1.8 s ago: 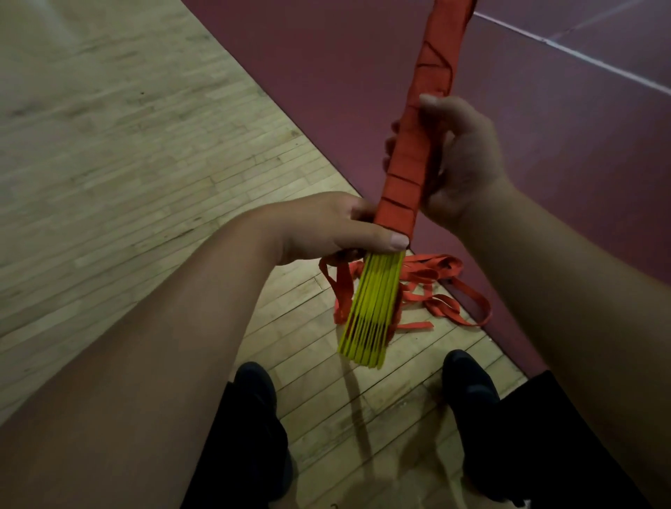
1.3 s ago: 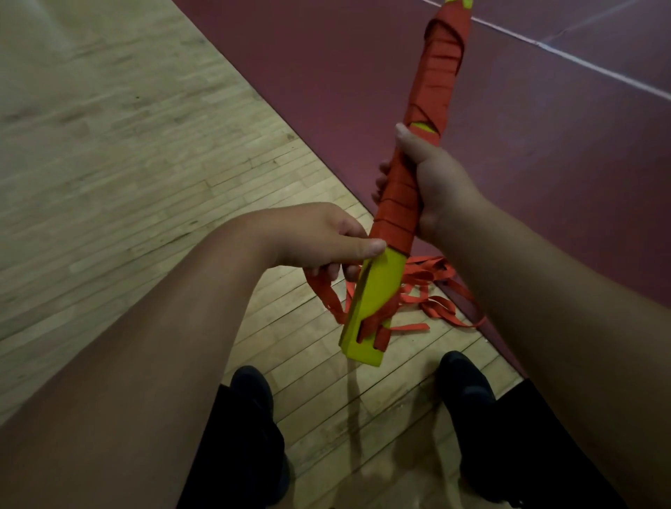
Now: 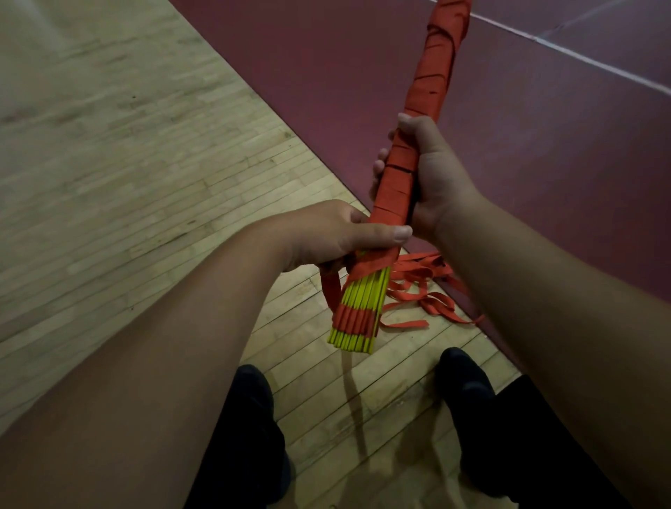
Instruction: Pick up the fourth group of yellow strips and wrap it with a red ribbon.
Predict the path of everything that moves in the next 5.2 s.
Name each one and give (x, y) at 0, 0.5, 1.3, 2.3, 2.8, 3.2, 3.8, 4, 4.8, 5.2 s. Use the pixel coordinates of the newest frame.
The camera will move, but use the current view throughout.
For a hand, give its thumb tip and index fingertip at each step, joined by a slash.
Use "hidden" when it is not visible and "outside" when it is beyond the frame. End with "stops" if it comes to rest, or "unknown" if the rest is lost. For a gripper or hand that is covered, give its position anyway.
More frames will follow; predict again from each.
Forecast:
bundle of yellow strips wrapped in red: (402, 170) (389, 176) (387, 173) (405, 170) (412, 163) (406, 173) (410, 164) (401, 170) (411, 171) (410, 183)
long red ribbon: (331, 285) (323, 293) (318, 286) (328, 288) (331, 272) (319, 283) (335, 283) (319, 276) (322, 241) (282, 191)
left hand: (415, 231)/(379, 256) (393, 255)/(366, 260) (388, 242)/(360, 257) (403, 256)/(355, 257) (403, 222)/(380, 240) (412, 255)/(360, 266) (407, 229)/(395, 254) (402, 234)/(364, 253) (290, 215)/(317, 212) (236, 125)/(245, 131)
right hand: (391, 122)/(389, 141) (367, 145)/(379, 150) (365, 151)/(366, 164) (385, 137)/(402, 154) (401, 117)/(385, 128) (382, 152)/(389, 163) (413, 101)/(385, 131) (396, 115)/(380, 149) (380, 143)/(395, 164) (382, 142)/(393, 170)

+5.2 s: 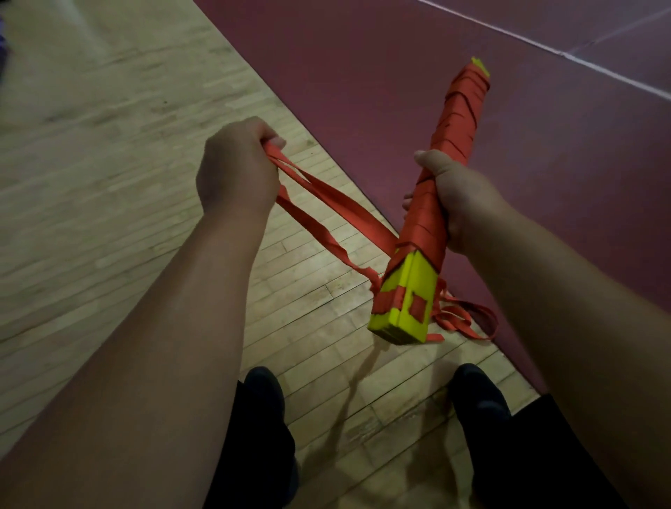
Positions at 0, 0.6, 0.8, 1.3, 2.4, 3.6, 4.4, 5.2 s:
bundle of yellow strips wrapped in red: (435, 197) (419, 211) (409, 210) (413, 203) (435, 186) (436, 185) stops
long red ribbon: (309, 199) (276, 172) (295, 201) (336, 296) (368, 315) (371, 320) (370, 315) (355, 311)
left hand: (271, 136)/(279, 142) (262, 86)/(239, 62) (291, 171)/(262, 115) (361, 276)/(384, 251) (411, 280)/(418, 276) (419, 279)/(438, 286) (415, 244)/(413, 263) (422, 254)/(407, 266)
right hand: (410, 156)/(418, 184) (383, 187)/(402, 205) (375, 190)/(393, 207) (382, 164)/(389, 192) (416, 132)/(413, 162) (419, 134)/(418, 161) (427, 128)/(417, 154) (413, 135)/(414, 160)

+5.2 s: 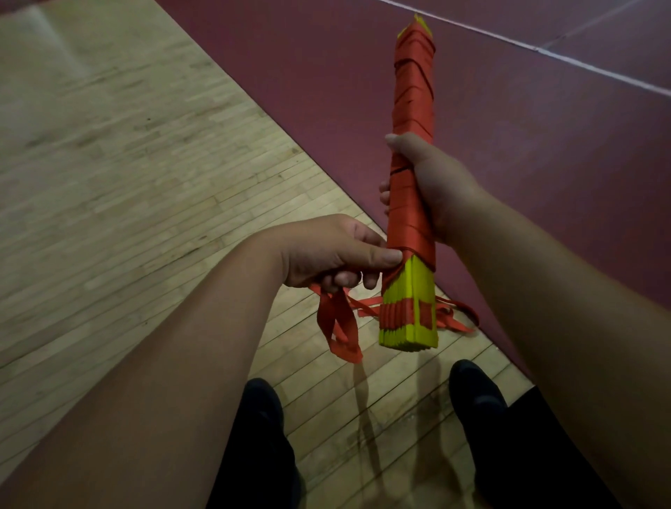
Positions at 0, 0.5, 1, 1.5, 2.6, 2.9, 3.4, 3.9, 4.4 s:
bundle of yellow strips wrapped in red: (412, 184) (416, 165) (431, 168) (431, 162) (409, 177) (407, 179) (417, 171) (409, 162) (418, 164)
long red ribbon: (337, 318) (332, 312) (347, 336) (345, 313) (346, 337) (337, 325) (333, 325) (339, 309) (330, 309)
left hand: (398, 257)/(386, 270) (381, 276)/(380, 274) (413, 273)/(376, 268) (410, 263)/(392, 266) (411, 294)/(363, 288) (407, 276)/(370, 281) (408, 276)/(365, 275) (417, 244)/(394, 266) (398, 256)/(379, 274)
right hand: (383, 141)/(388, 165) (379, 150)/(402, 165) (402, 145)/(429, 155) (408, 144)/(411, 158) (382, 165)/(404, 177) (392, 160)/(403, 175) (402, 157)/(423, 165) (395, 132)/(385, 154) (392, 158)/(406, 164)

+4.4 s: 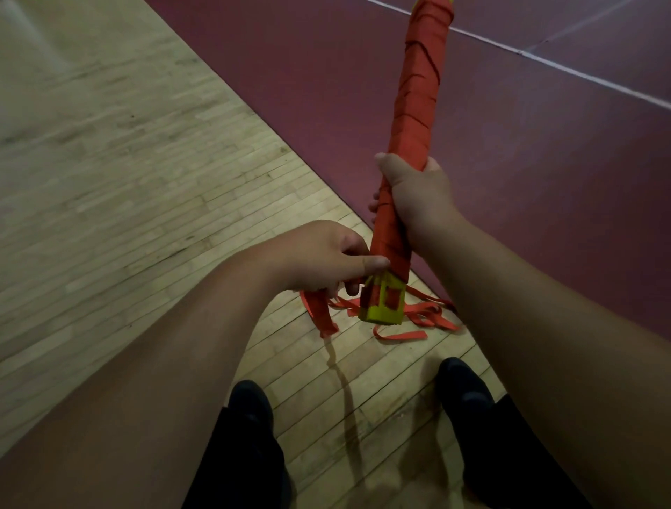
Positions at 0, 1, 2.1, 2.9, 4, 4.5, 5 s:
bundle of yellow strips wrapped in red: (406, 164) (410, 169) (414, 166) (412, 179) (406, 180) (396, 197) (402, 201)
long red ribbon: (319, 310) (335, 319) (332, 309) (319, 324) (325, 310) (314, 304) (323, 286)
left hand: (386, 256)/(368, 274) (403, 248)/(394, 256) (400, 246)/(397, 253) (376, 299)/(370, 280) (399, 259)/(386, 269) (382, 267)/(364, 276) (315, 243)/(335, 236)
right hand: (380, 157)/(394, 164) (380, 149)/(384, 165) (401, 132)/(382, 149) (385, 194)/(397, 187) (394, 158)/(384, 171) (372, 206)/(374, 205) (380, 218)/(392, 205)

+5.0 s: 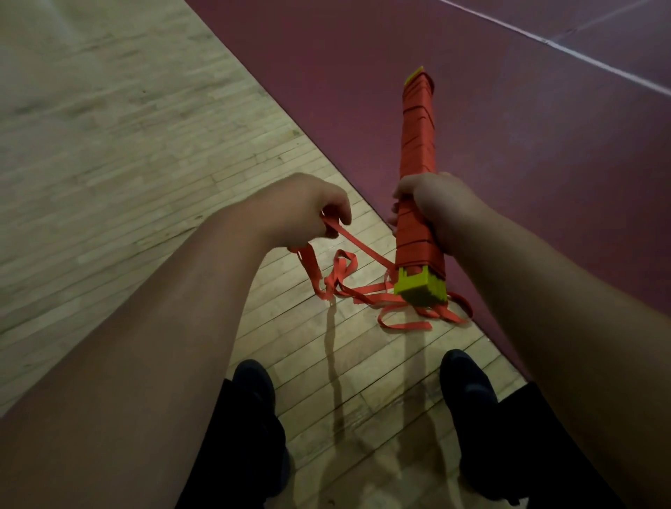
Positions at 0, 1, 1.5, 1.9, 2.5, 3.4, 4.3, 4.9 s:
bundle of yellow strips wrapped in red: (418, 187) (418, 192) (407, 178) (424, 166) (429, 166) (432, 163) (454, 129) (439, 135)
long red ribbon: (333, 268) (309, 236) (341, 317) (390, 324) (388, 318) (383, 319) (363, 312) (352, 311)
left hand: (328, 224)/(349, 218) (261, 164)/(277, 164) (377, 295)/(394, 282) (420, 272)/(418, 267) (413, 260)/(414, 255) (423, 256)/(432, 268) (438, 267)/(416, 267) (424, 279)/(405, 270)
right hand: (396, 203)/(408, 191) (395, 209)/(407, 196) (383, 182)/(382, 182) (401, 161)/(403, 160) (404, 160)/(404, 159) (408, 159)/(408, 159) (434, 106)/(416, 126) (420, 124)/(417, 142)

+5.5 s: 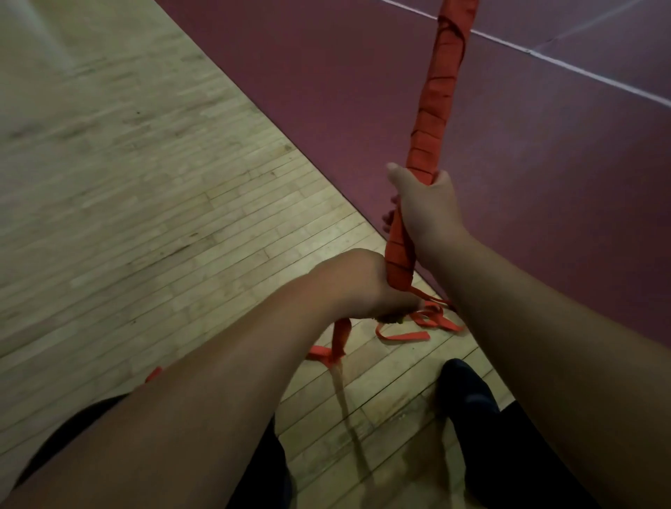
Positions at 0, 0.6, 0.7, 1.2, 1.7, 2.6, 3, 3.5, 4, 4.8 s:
bundle of yellow strips wrapped in red: (425, 160) (409, 169) (407, 167) (403, 192) (405, 192) (401, 194) (400, 195) (400, 213) (404, 226) (413, 231)
long red ribbon: (340, 338) (317, 338) (321, 341) (333, 336) (328, 336) (339, 334) (330, 324) (337, 328) (353, 287) (326, 278)
left hand: (422, 301)/(394, 311) (413, 314)/(371, 314) (412, 310)/(371, 308) (411, 320)/(394, 314) (362, 331)/(374, 323) (416, 304)/(382, 311) (416, 297)/(387, 304) (388, 334)/(378, 316) (342, 275)/(345, 264) (281, 243)/(280, 242)
right hand: (391, 166)/(407, 178) (381, 183)/(394, 180) (379, 176)/(392, 176) (380, 176)/(391, 178) (381, 178)/(396, 177) (389, 172)/(397, 183) (385, 157)/(374, 170) (374, 200)/(396, 195) (384, 227)/(400, 208) (374, 209)/(395, 209)

